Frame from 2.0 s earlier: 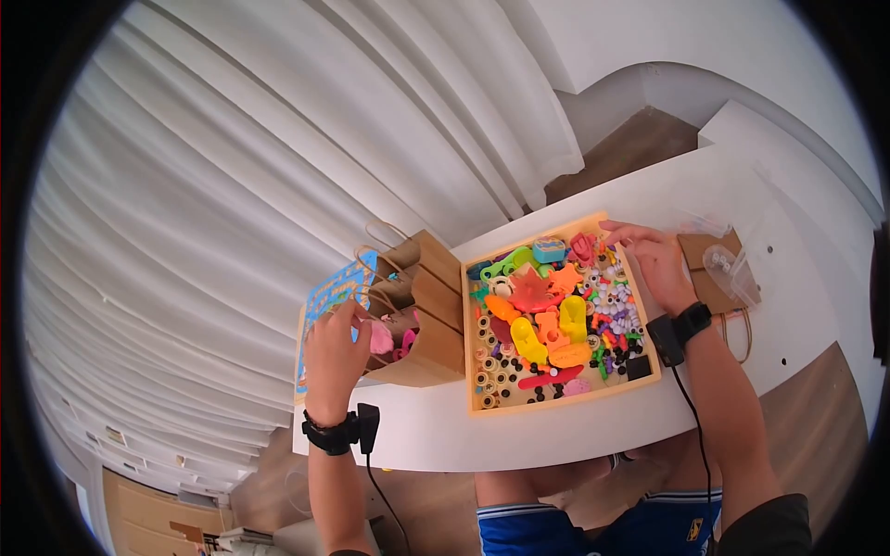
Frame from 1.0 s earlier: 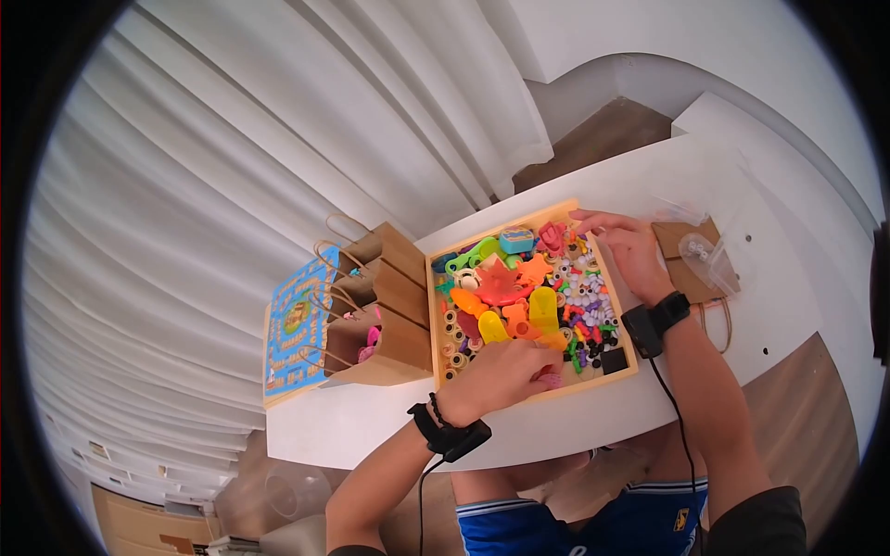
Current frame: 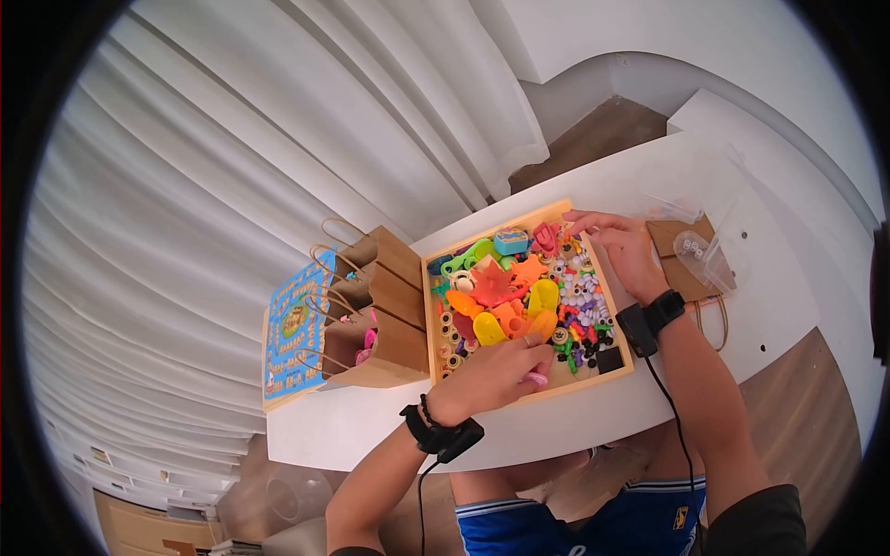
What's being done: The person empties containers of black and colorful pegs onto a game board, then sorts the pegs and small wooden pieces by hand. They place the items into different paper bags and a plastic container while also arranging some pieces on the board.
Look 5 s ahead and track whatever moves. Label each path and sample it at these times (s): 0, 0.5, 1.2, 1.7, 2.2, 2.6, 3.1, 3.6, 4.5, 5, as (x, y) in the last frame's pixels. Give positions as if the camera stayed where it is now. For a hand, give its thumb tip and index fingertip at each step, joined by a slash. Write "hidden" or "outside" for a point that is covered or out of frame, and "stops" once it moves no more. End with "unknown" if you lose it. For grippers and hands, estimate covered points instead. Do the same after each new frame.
round pink shell toy: (535, 379) (401, 332) (366, 341) (366, 341) (366, 341) hidden hidden hidden hidden hidden
long flat red toy: (516, 373) (516, 373) (516, 373) (505, 359) (353, 330) (366, 345) stops
yellow plastic toy shoe: (488, 331) (488, 331) (488, 331) (488, 331) (488, 331) (492, 334) (500, 344) (500, 344) (540, 302) (299, 267)
yellow plastic toy shoe: (542, 300) (542, 300) (542, 300) (542, 300) (542, 300) (542, 300) (542, 300) (542, 300) (562, 282) (312, 259)
left hand: (541, 384)/(540, 371) (402, 335)/(400, 324) (464, 364)/(466, 352) (473, 366)/(473, 358) (324, 329)/(327, 321) (471, 343)/(474, 325) (477, 347)/(480, 325) (481, 343)/(482, 329) (533, 302)/(530, 284) (289, 266)/(294, 254)

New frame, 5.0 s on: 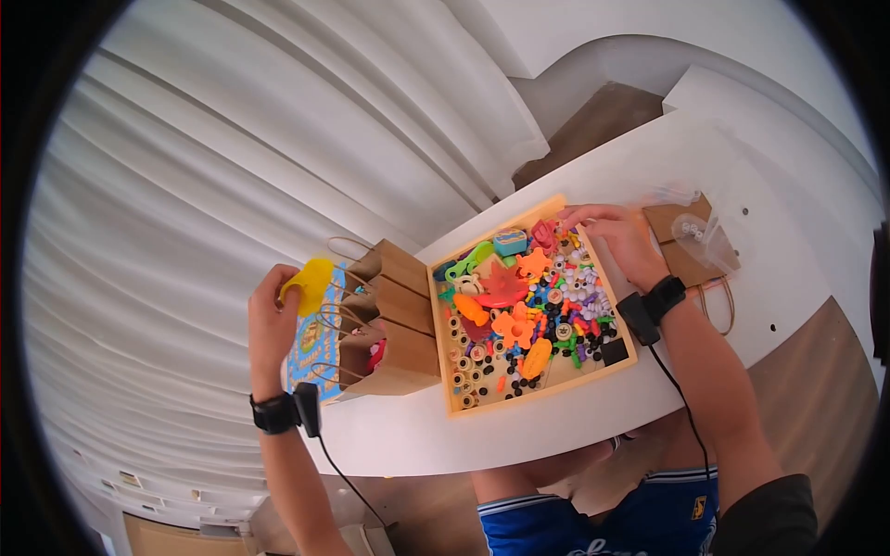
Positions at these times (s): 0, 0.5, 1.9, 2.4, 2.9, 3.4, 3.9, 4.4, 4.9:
yellow plastic toy shoe: (306, 288) (329, 318) hidden hidden hidden hidden hidden hidden hidden
yellow plastic toy shoe: (316, 279) (338, 311) hidden hidden hidden hidden hidden hidden hidden
orange flower-shaped toy: (516, 327) (516, 327) (516, 327) (509, 327) (413, 269) hidden hidden hidden hidden
orange star-shaped toy: (534, 263) (534, 263) (534, 263) (534, 263) (534, 263) (534, 263) (541, 269) (555, 292) (571, 319)
red maple leaf: (502, 285) (502, 285) (502, 285) (502, 285) hidden hidden hidden hidden (535, 305)
left hand: (297, 287)/(301, 275) (318, 303)/(326, 298) (466, 333)/(469, 344) (461, 329)/(461, 342) (467, 323)/(472, 337) (465, 327)/(469, 338) (457, 326)/(465, 336) (447, 325)/(455, 337) (446, 323)/(451, 338)
right hand: (592, 232)/(570, 232) (592, 233)/(570, 231) (570, 252)/(553, 247) (503, 350)/(502, 315) (399, 300)/(397, 277) (438, 270)/(436, 253) (533, 289)/(526, 272) (501, 324)/(505, 310) (548, 322)/(546, 307)

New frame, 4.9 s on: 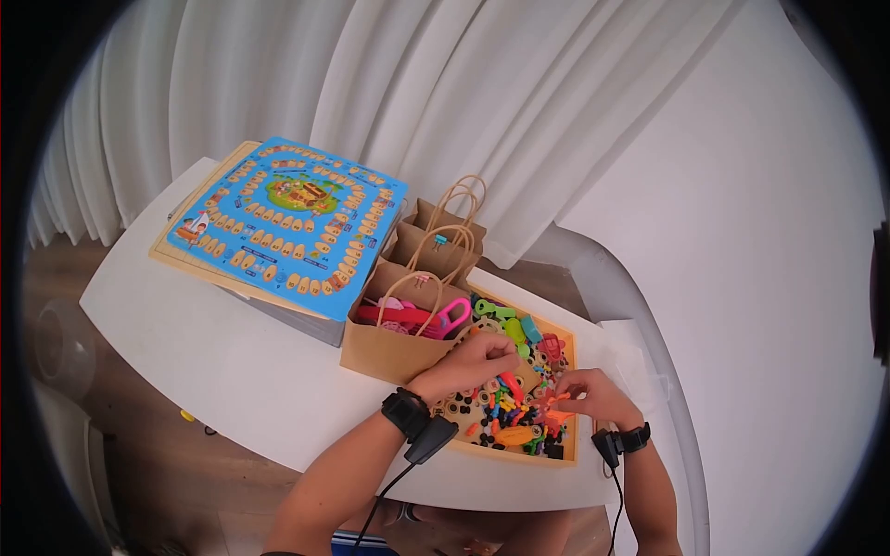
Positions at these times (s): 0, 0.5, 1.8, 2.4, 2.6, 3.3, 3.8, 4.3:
orange star-shaped toy: (556, 416) hidden (517, 288) hidden hidden hidden hidden hidden
orange oval corn toy: (515, 435) (513, 439) (527, 282) hidden hidden hidden hidden hidden
lime green toy scoop: (515, 332) (515, 332) (515, 332) (515, 332) (515, 332) (515, 332) (519, 342) (529, 366)
left hand: (521, 358)/(507, 371) (519, 357)/(507, 369) (521, 364)/(509, 375) (523, 377)/(509, 384) (522, 380)/(507, 386) (525, 378)/(508, 385) (522, 378)/(509, 385) (521, 353)/(507, 365)
right hand: (556, 408)/(560, 399) (520, 449)/(525, 436) (519, 277)/(510, 273) (495, 295)/(491, 283) (475, 335)/(468, 314) (498, 254)/(494, 245) (520, 359)/(511, 331) (517, 378)/(516, 354)

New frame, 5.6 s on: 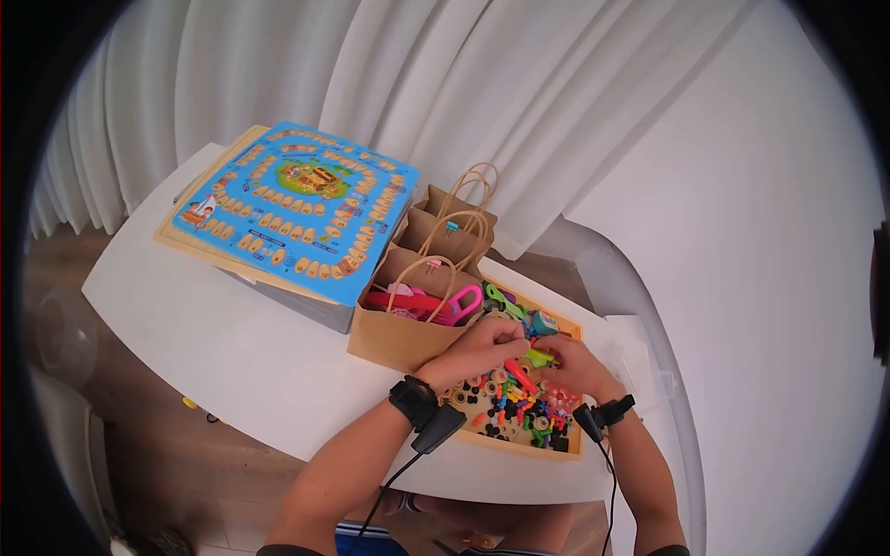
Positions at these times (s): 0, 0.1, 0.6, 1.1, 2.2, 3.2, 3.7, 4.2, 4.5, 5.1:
lime green toy scoop: (538, 357) (540, 354) (547, 342) (532, 210) hidden hidden hidden hidden hidden hidden
light green toy utensil: (502, 299) (502, 299) (502, 299) (502, 299) (524, 264) hidden hidden hidden hidden hidden
teal plastic toy: hidden hidden hidden hidden hidden hidden (496, 303) (524, 204) hidden hidden
dark blue round toy: hidden hidden hidden hidden hidden hidden (502, 320) (507, 211) hidden hidden
left hand: (528, 346)/(514, 356) (528, 346)/(513, 357) (529, 344)/(513, 355) (530, 345)/(515, 356) (530, 355)/(516, 365) (531, 374)/(521, 379) stops
right hand: (539, 369)/(537, 346) (540, 371)/(539, 345) (554, 347)/(556, 344) (532, 211)/(532, 216) (525, 279)/(525, 276) (477, 327)/(475, 301) (509, 315)/(507, 308) (531, 216)/(524, 211) (516, 230)/(511, 223) (512, 341)/(506, 316)

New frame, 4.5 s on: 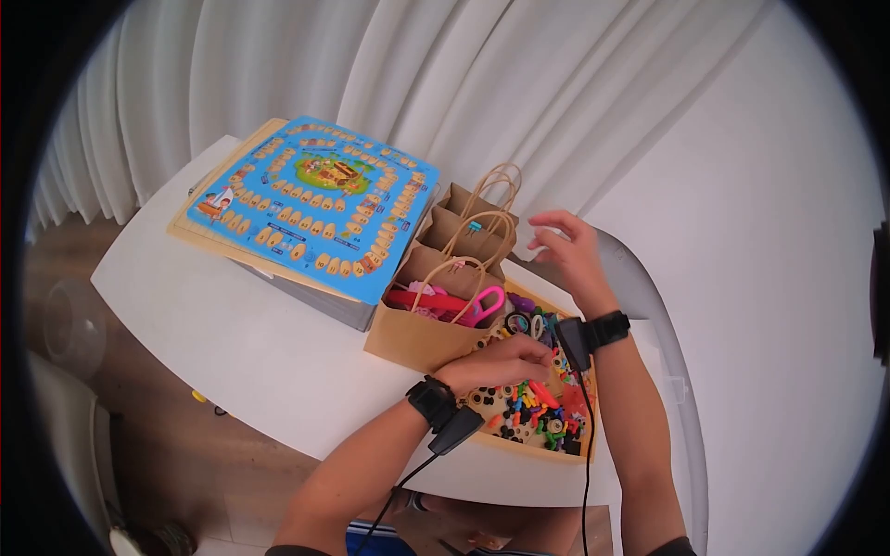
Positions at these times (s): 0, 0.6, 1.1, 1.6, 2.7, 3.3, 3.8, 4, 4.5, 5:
black and white rings: (523, 324) (521, 328) (562, 354) (561, 349) (565, 358) (554, 366) (580, 268) (543, 217) hidden hidden
left hand: (549, 374)/(534, 380) (552, 381)/(536, 384) (547, 362)/(536, 367) (539, 343)/(535, 349) (543, 344)/(535, 351) (542, 347)/(533, 353) stops
right hand: (539, 233)/(533, 225) (529, 343)/(524, 318) (560, 346)/(556, 333) (560, 361)/(557, 343) (567, 353)/(564, 345) (553, 366)/(557, 360) (578, 273)/(578, 265) (542, 218)/(543, 214) (610, 318)/(604, 319) (636, 356)/(628, 354)

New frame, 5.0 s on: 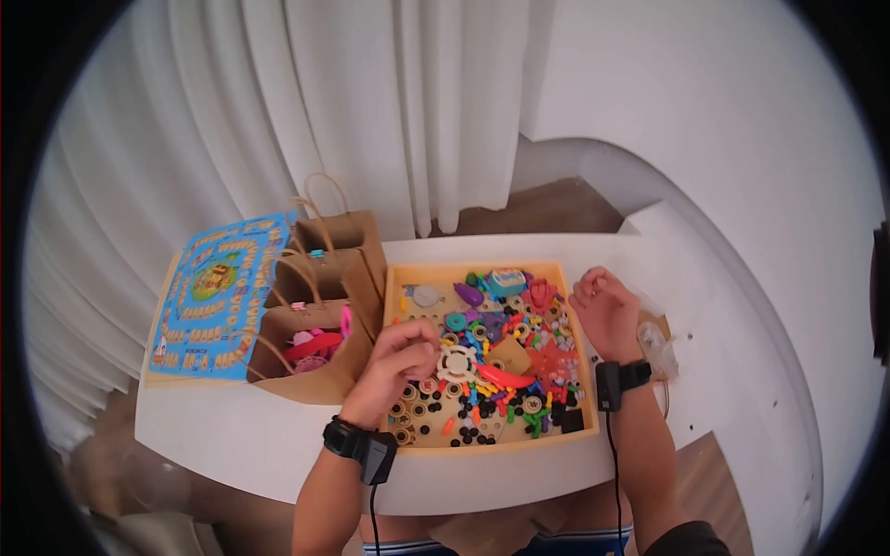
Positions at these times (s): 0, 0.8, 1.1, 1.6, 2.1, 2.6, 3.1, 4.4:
coral pink plastic toy: (540, 295) (540, 295) (544, 294) (437, 263) hidden hidden hidden hidden
dark red flat piece: hidden hidden hidden (466, 367) (466, 367) hidden hidden (319, 233)
pale wooden cutout wheel: (456, 363) (456, 363) (456, 363) (456, 363) (456, 363) hidden hidden (285, 207)
left hand: (433, 346)/(423, 358) (528, 331)/(523, 318) (547, 306)/(544, 289) (443, 281)/(435, 265) (336, 244)/(337, 230) (463, 381)/(481, 349) (444, 365)/(451, 340) (297, 212)/(301, 195)

